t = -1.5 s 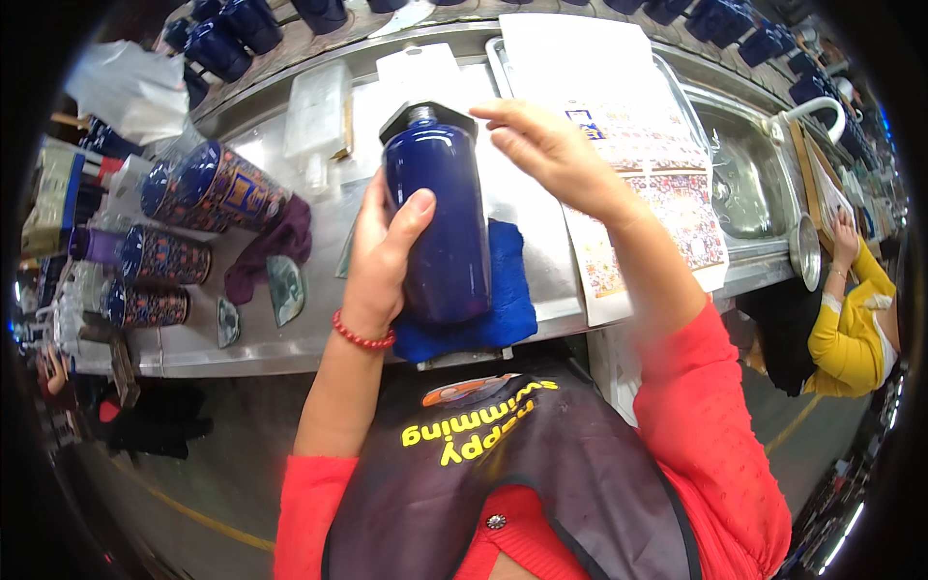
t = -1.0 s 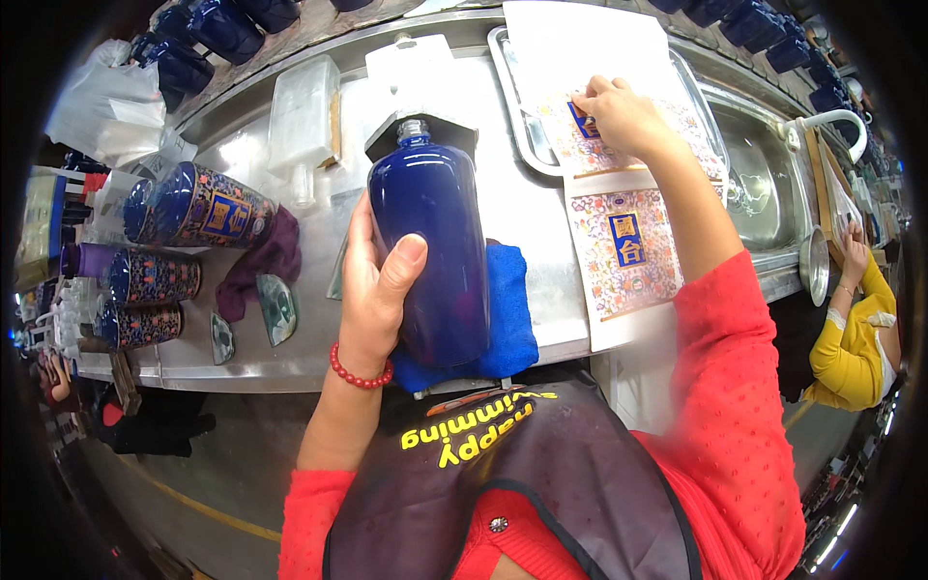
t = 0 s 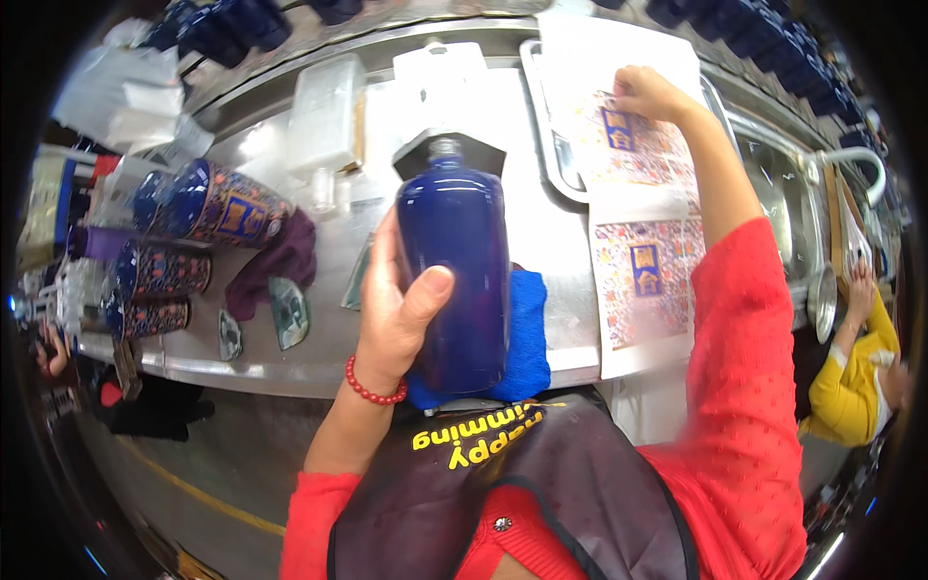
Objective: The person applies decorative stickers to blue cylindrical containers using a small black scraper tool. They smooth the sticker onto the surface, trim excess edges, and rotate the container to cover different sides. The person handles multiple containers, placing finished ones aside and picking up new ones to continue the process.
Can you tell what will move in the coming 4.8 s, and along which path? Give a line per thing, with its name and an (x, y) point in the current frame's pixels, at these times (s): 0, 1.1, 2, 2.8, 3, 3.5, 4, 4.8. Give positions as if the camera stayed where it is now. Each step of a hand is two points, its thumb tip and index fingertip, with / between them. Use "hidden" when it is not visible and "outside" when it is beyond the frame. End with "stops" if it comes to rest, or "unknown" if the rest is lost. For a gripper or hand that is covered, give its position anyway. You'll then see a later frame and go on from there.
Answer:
dark blue bottle: (454, 273) (463, 253) (476, 258) (476, 258) (476, 258) (476, 258) (473, 264) (467, 262)
floral decal with gold characters: (624, 133) (635, 121) (626, 400) (458, 347) (456, 313) (454, 286) stops
left hand: (445, 271)/(428, 198) (475, 382)/(403, 263) (555, 409)/(524, 255) (407, 247)/(397, 253) (406, 221)/(401, 232) (402, 188)/(400, 198) (466, 332)/(430, 225) (451, 331)/(404, 200)
right hand: (619, 107)/(621, 99) (650, 81)/(656, 78) (681, 215)/(748, 231) (516, 210)/(530, 197) (508, 194)/(524, 184) (507, 183)/(523, 173) (496, 299)/(500, 221) (506, 288)/(516, 195)

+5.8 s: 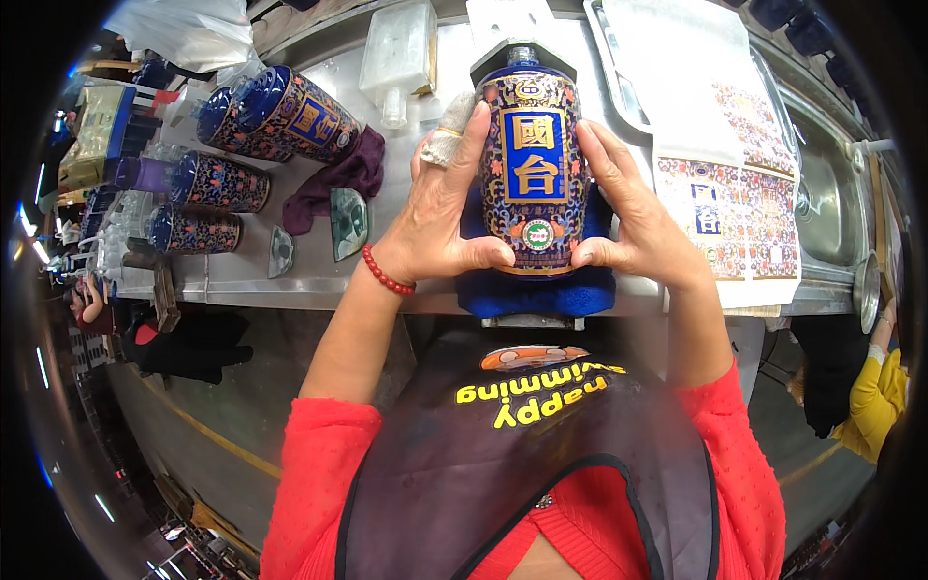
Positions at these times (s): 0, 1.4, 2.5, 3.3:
dark blue bottle: (532, 165) (533, 177) (542, 173) (561, 172)
floral decal with gold characters: (534, 170) (535, 177) (541, 174) (557, 173)
left hand: (517, 275)/(483, 108) (521, 241)/(479, 98) (516, 236)/(473, 111) (532, 236)/(482, 99)
right hand: (569, 279)/(573, 127) (568, 260)/(580, 99) (575, 264)/(580, 104) (585, 258)/(600, 111)

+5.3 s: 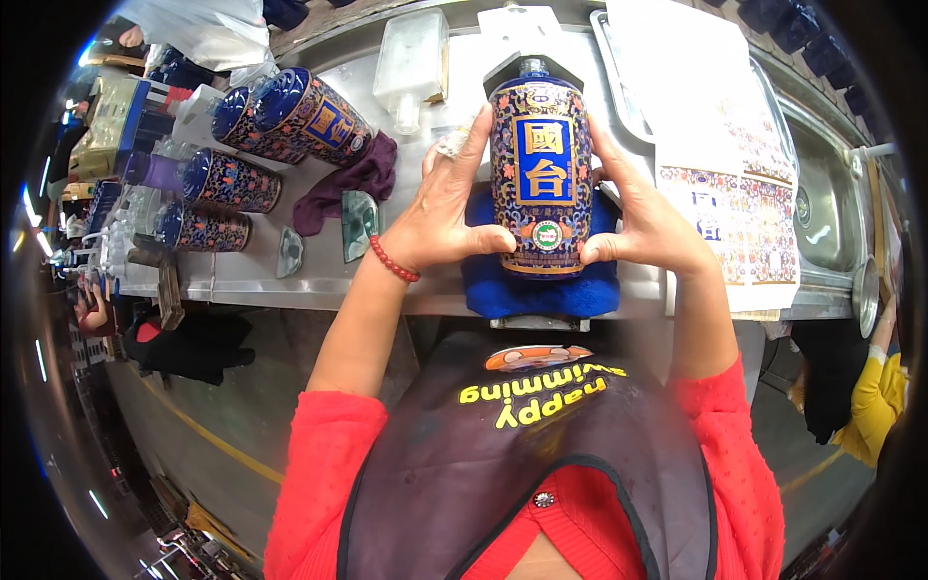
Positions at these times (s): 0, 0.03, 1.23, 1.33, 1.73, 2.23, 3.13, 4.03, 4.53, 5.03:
floral decal with gold characters: (544, 174) (544, 174) (545, 175) (544, 176) (543, 178) (542, 173) (563, 172) (554, 173) (552, 172) (556, 164)
small black scraper: hidden hidden (598, 82) (616, 114) (630, 151) (547, 304) (637, 244) (619, 251) (614, 259) (618, 258)
left hand: (517, 258)/(485, 111) (517, 257)/(485, 111) (546, 285)/(554, 205) (546, 237)/(550, 159) (510, 160)/(499, 90) (538, 297)/(484, 198) (542, 248)/(489, 164) (525, 241)/(471, 169) (587, 283)/(502, 159) (582, 200)/(498, 100)

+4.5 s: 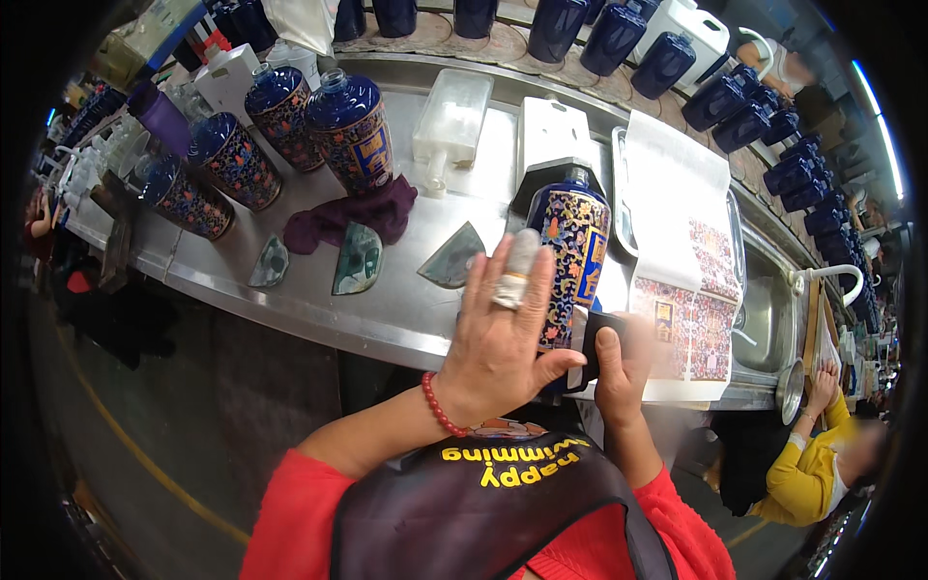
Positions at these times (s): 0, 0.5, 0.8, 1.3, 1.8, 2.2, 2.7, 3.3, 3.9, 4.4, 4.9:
floral decal with gold characters: (577, 271) (581, 264) (580, 266) (573, 273) (571, 272) (571, 272) (571, 271) (571, 273) (572, 262) (546, 266) (547, 265)
small black scraper: (594, 348) (596, 348) (594, 351) (596, 352) (596, 353) (597, 353) (595, 355) (604, 345) (614, 334) hidden hidden
left hand: (581, 365)/(540, 249) (592, 298)/(548, 196) (589, 278)/(541, 187) (527, 210)/(541, 182) (531, 203)/(544, 186) (534, 202)/(544, 188) (558, 240)/(551, 193) (559, 246)/(550, 202) (555, 391)/(587, 318) (536, 358)/(542, 278) (533, 359)/(532, 269)

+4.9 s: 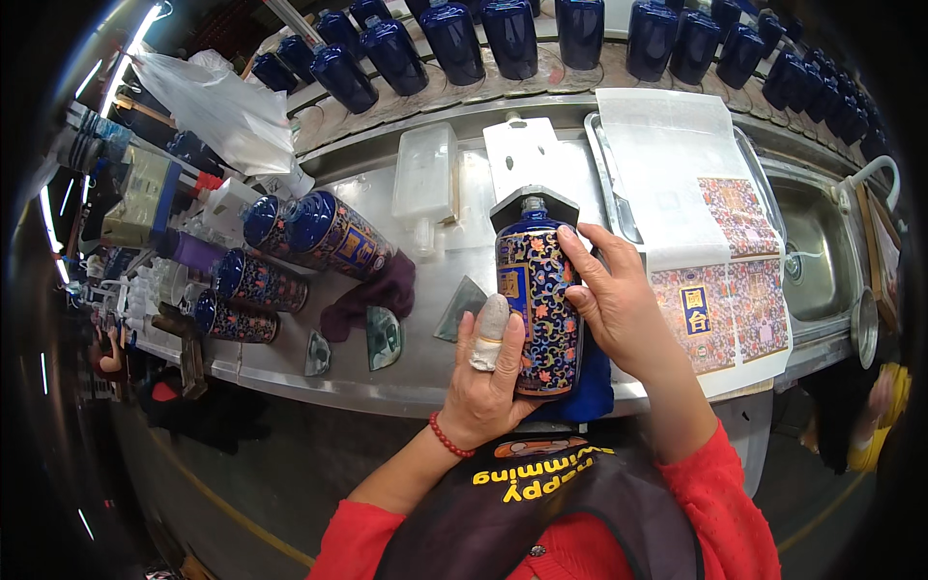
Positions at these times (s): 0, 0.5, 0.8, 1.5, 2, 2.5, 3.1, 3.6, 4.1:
small black scraper: hidden hidden (608, 321) (601, 382) (618, 366) (604, 374) (619, 371) (597, 407) (589, 405)
left hand: (554, 391)/(513, 315) (557, 388)/(515, 312) (553, 390)/(533, 323) (543, 380)/(559, 347) (535, 377)/(567, 360) (523, 383)/(543, 331) (538, 382)/(540, 333) (535, 399)/(534, 381) (531, 396)/(539, 377)
right hand: (564, 293)/(562, 233) (565, 291)/(564, 233) (569, 359)/(563, 298) (574, 419)/(559, 379) (594, 396)/(596, 354) (574, 384)/(583, 357) (596, 371)/(595, 342) (605, 398)/(601, 370) (595, 394)/(591, 371)

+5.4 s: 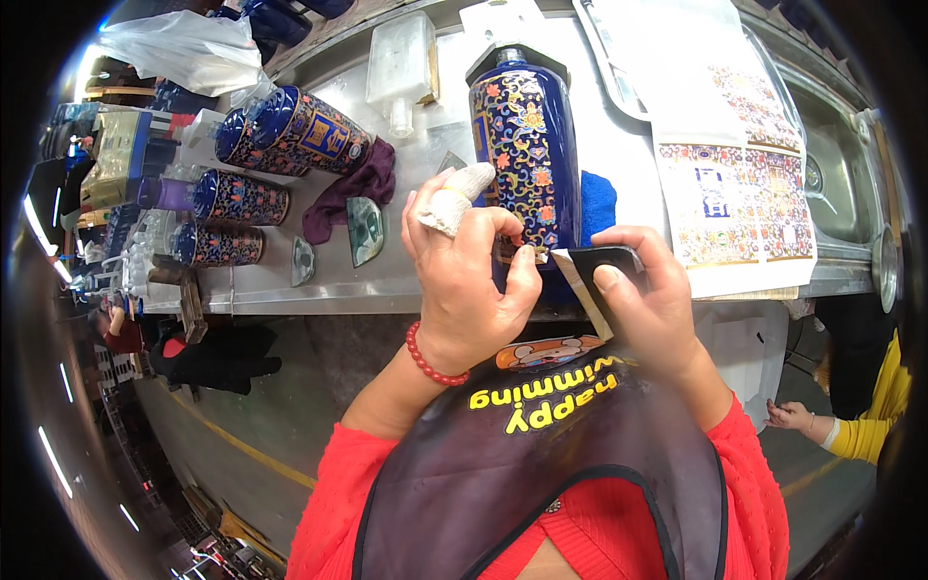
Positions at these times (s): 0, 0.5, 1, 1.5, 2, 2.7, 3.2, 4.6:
small black scraper: (593, 281) (620, 207) (629, 224) (622, 267) (566, 302) (556, 293) (559, 288) (590, 299)
left hand: (519, 254)/(508, 230) (523, 257)/(507, 218) (523, 262)/(502, 215) (529, 258)/(506, 211) (515, 253)/(497, 217) (524, 249)/(508, 212) (526, 252)/(511, 212) (549, 287)/(548, 239)
right hand: (599, 273)/(598, 242) (614, 217)/(605, 182) (622, 234)/(620, 191) (623, 265)/(625, 216) (566, 353)/(553, 330) (546, 342)/(535, 315) (548, 335)/(537, 308) (592, 314)/(593, 283)

